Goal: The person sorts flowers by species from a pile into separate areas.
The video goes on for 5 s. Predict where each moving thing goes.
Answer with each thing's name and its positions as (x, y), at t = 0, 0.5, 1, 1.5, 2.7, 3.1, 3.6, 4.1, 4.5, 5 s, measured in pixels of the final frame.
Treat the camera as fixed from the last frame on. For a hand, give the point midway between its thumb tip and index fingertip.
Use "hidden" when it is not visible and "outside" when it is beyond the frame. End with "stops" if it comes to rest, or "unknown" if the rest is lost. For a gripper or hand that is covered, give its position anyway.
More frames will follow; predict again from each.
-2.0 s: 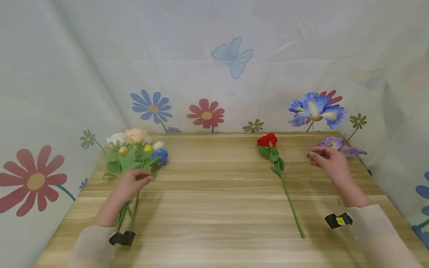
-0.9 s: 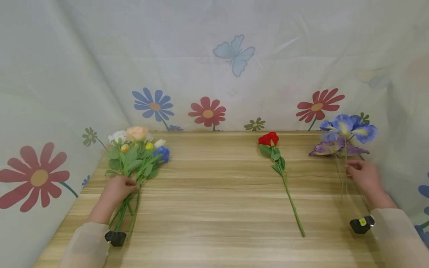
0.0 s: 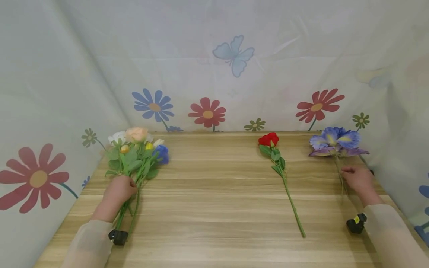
blue rose: (156, 159) (154, 156) (154, 152) (154, 143) (200, 135) (214, 136) (220, 136) (222, 135) (235, 136) (254, 144)
left hand: (131, 188) (131, 183) (138, 180) (145, 170) (194, 160) (208, 160) (216, 160) (219, 160) (202, 166) (165, 172)
right hand: (336, 169) (337, 169) (345, 158) (323, 146) (240, 158) (223, 165) (215, 171) (219, 169) (235, 169) (254, 178)

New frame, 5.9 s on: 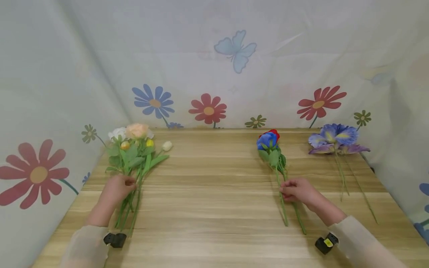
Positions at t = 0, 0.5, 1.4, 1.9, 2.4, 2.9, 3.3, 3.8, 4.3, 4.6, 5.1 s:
cream tulip: (150, 165) (150, 165) (151, 165) (151, 165) (158, 163) (171, 157) (189, 152) (202, 150) (212, 151) stops
left hand: (134, 182) (134, 186) (134, 186) (136, 184) (144, 183) (163, 175) (181, 168) (195, 167) (206, 166) stops
right hand: (274, 188) (276, 191) (274, 190) (279, 186) (280, 175) (263, 170) (244, 170) (227, 171) (211, 175) (208, 175) (207, 176)

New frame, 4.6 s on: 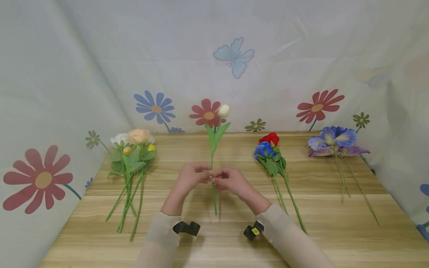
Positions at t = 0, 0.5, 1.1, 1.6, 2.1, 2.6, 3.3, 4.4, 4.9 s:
cream tulip: (212, 153) (211, 156) (206, 167) (206, 171) stops
peach rose: (135, 152) (135, 152) (135, 152) (135, 152) (135, 152) (135, 152) (136, 151) (136, 147) (141, 141)
left hand: (208, 169) (207, 171) (172, 173) (147, 176) (129, 179) (122, 184) (119, 185) (127, 181) (138, 178)
right hand: (208, 178) (207, 179) (207, 191) (205, 192) (205, 192) (203, 192) (204, 193) (224, 178) (235, 176)

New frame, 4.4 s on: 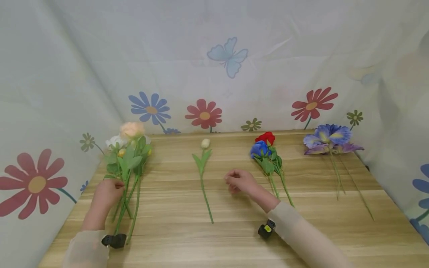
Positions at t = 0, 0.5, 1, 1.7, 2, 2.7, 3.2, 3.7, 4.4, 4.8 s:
peach rose: (131, 148) (136, 143) (157, 140) (190, 135) (202, 134) (212, 137) (230, 135) (256, 142) (277, 155) (279, 160)
left hand: (123, 183) (134, 180) (154, 175) (186, 170) (197, 171) (208, 174) (195, 180) (154, 182) (136, 189) (136, 192)
right hand: (220, 177) (231, 176) (226, 175) (206, 170) (203, 165) (210, 165) (228, 163) (259, 167) (285, 178) (284, 181)

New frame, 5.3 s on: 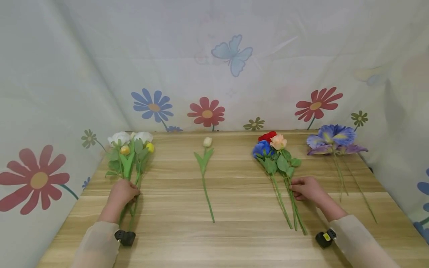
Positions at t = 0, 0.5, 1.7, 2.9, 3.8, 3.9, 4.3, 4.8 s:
white rose: (141, 155) (141, 153) (155, 146) (200, 142) (217, 144) (217, 144) (220, 142) (237, 141)
left hand: (136, 192) (136, 192) (154, 182) (196, 177) (212, 179) (213, 178) (214, 176) (198, 176)
right hand: (286, 183) (286, 182) (261, 169) (217, 171) (212, 170) (213, 170) (216, 168) (235, 167)

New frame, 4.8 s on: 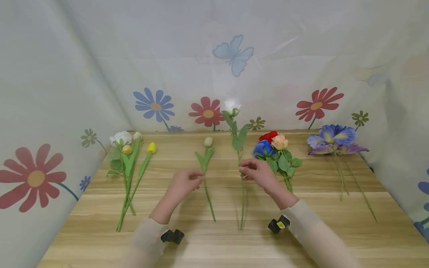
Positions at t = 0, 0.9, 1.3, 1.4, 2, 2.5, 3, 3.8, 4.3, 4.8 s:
white rose: (238, 141) (278, 150) (277, 156) (277, 157) (278, 156) (276, 157) (274, 157) (277, 159) stops
yellow tulip: (142, 171) (142, 171) (142, 171) (142, 171) (143, 172) (145, 170) (148, 165) (141, 162) (141, 161) (159, 155)
left hand: (199, 175) (136, 185) (134, 190) (134, 190) (129, 189) (132, 189) (136, 185) (134, 178) (136, 178) (154, 171)
right hand: (235, 166) (278, 174) (279, 178) (279, 179) (279, 179) (277, 178) (275, 178) (277, 182) (281, 176) (273, 161)

